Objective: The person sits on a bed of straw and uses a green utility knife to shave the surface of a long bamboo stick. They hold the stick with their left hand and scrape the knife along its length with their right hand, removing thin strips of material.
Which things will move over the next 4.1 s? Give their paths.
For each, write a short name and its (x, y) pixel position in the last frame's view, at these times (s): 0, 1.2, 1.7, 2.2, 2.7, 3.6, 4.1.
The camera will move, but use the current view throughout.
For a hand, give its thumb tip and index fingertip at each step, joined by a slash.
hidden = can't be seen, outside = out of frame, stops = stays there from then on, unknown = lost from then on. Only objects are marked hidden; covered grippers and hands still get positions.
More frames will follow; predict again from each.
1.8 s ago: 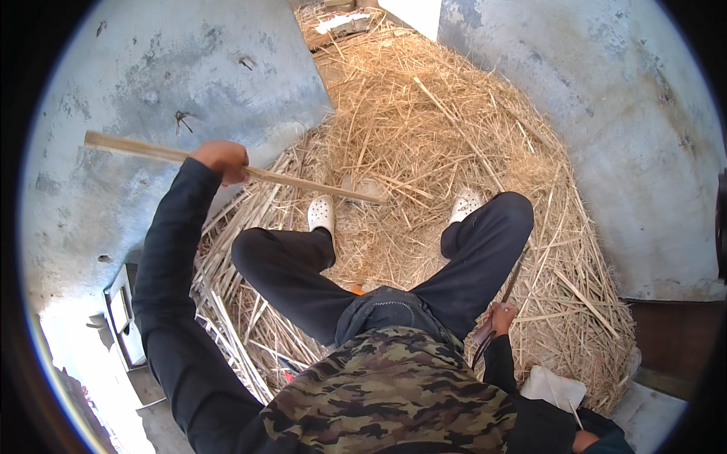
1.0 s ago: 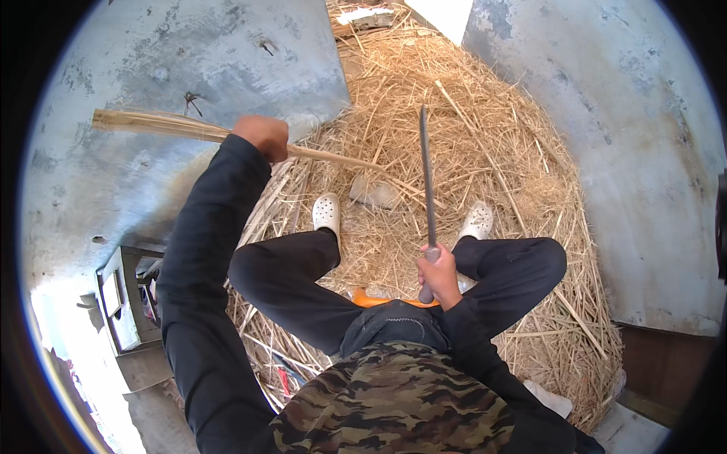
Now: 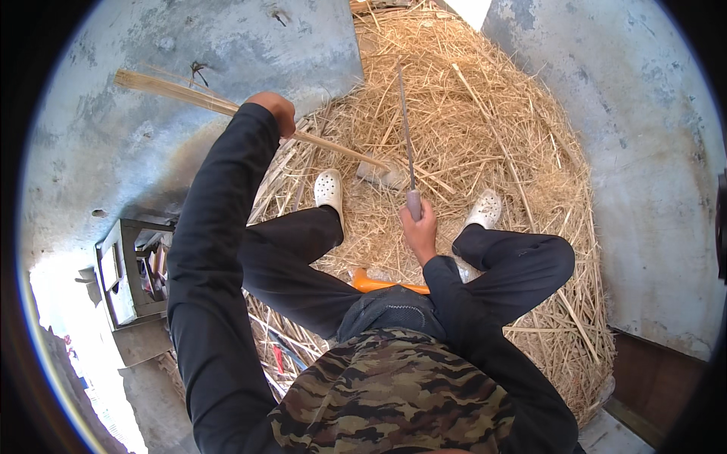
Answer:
long bamboo strip: (295, 134) (286, 139) (297, 132) (331, 121) (346, 121) (360, 123) (341, 122)
long knife with grey handle: (409, 153) (397, 215) (402, 214) (405, 211) (407, 212) (419, 168) (414, 170)
left hand: (283, 136)/(276, 129) (275, 145)/(272, 139) (289, 133)/(282, 127) (315, 105)/(309, 104) (331, 93)/(324, 91) (346, 91)/(342, 81) (320, 97)/(313, 95)
right hand: (402, 206)/(407, 207) (399, 244)/(403, 246) (402, 241)/(404, 245) (401, 240)/(403, 243) (400, 244)/(402, 247) (404, 228)/(407, 233) (406, 228)/(409, 232)

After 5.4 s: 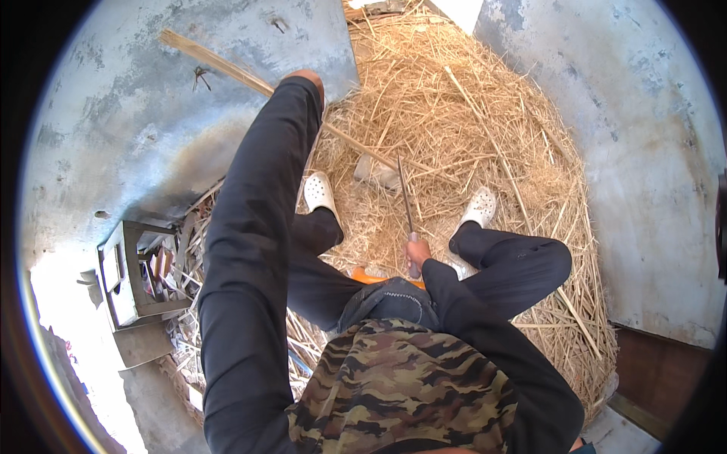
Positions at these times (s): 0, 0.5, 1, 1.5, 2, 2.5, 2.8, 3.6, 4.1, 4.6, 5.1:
long bamboo strip: (326, 126) (335, 129) (340, 123) (342, 116) (328, 125) (319, 125) (328, 123) (297, 86) (305, 82) (300, 78) (322, 123)
long knife with grey handle: (408, 213) (408, 214) (413, 213) (414, 189) (409, 214) (402, 215) (410, 205) (406, 212) (402, 208) (396, 204) (404, 212)
left hand: (305, 114)/(298, 109) (317, 106)/(311, 98) (323, 105)/(317, 96) (329, 96)/(323, 88) (308, 108)/(301, 104) (303, 110)/(297, 108) (312, 105)/(304, 101) (331, 103)/(332, 98) (336, 105)/(334, 103) (331, 112)/(328, 104) (314, 119)/(305, 114)
right hand: (404, 242)/(404, 247) (408, 239)/(410, 243) (411, 240)/(412, 245) (407, 227)/(411, 229) (410, 242)/(409, 248) (405, 239)/(406, 243) (408, 239)/(410, 241) (406, 242)/(408, 246) (401, 237)/(403, 240) stops

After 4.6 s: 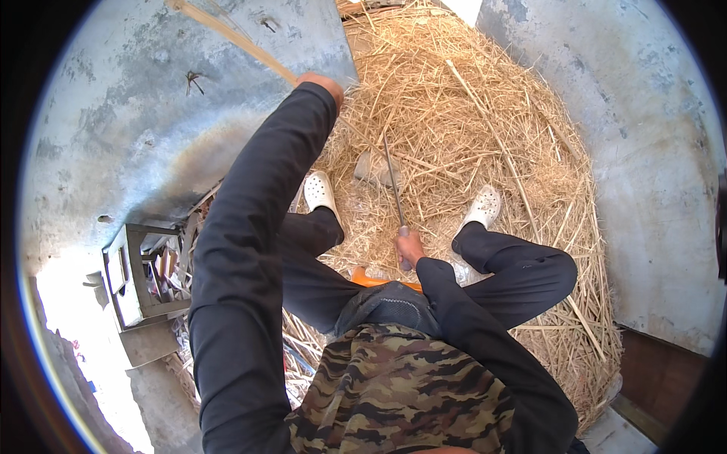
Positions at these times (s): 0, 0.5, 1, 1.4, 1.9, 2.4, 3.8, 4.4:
long bamboo strip: (292, 79) (316, 124) (276, 105) (289, 97) (294, 90) (299, 89) (281, 99) (284, 100)
long knife with grey handle: (398, 204) (406, 213) (412, 209) (410, 211) (412, 201) (419, 198) (410, 214) (409, 193)
left hand: (325, 113)/(322, 105) (308, 122)/(299, 116) (322, 133)/(311, 122) (332, 127)/(321, 119) (333, 124)/(326, 115) (333, 121)/(328, 112) (313, 116)/(314, 113) (318, 116)/(318, 117)
right hand: (398, 241)/(399, 242) (401, 242)/(403, 244) (407, 238)/(408, 240) (403, 240)/(404, 244) (405, 233)/(407, 236) (409, 231)/(412, 237) (407, 237)/(409, 242) (400, 231)/(403, 233)

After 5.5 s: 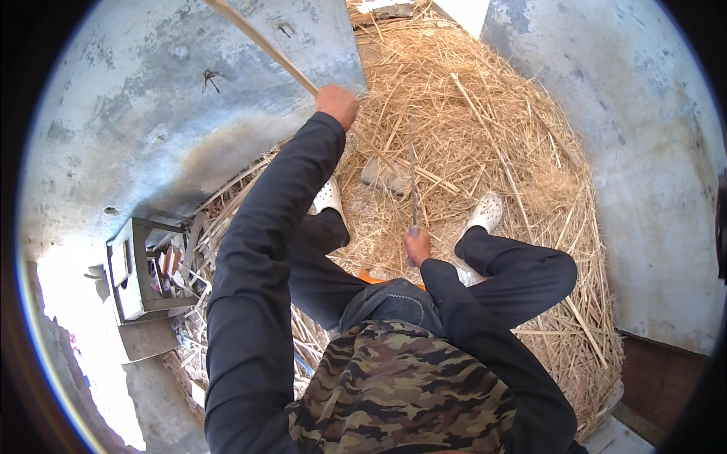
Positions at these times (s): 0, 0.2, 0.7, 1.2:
long bamboo strip: (314, 91) (294, 105) (290, 92) (324, 65)
long knife with grey handle: (415, 200) (410, 225) (458, 188) (457, 188)
left hand: (342, 113)/(342, 112) (327, 130)/(323, 122) (299, 101)/(289, 106) (360, 75)/(357, 77)
right hand: (406, 235)/(406, 239) (412, 244)/(412, 247) (431, 218)/(433, 221) (432, 219)/(433, 223)

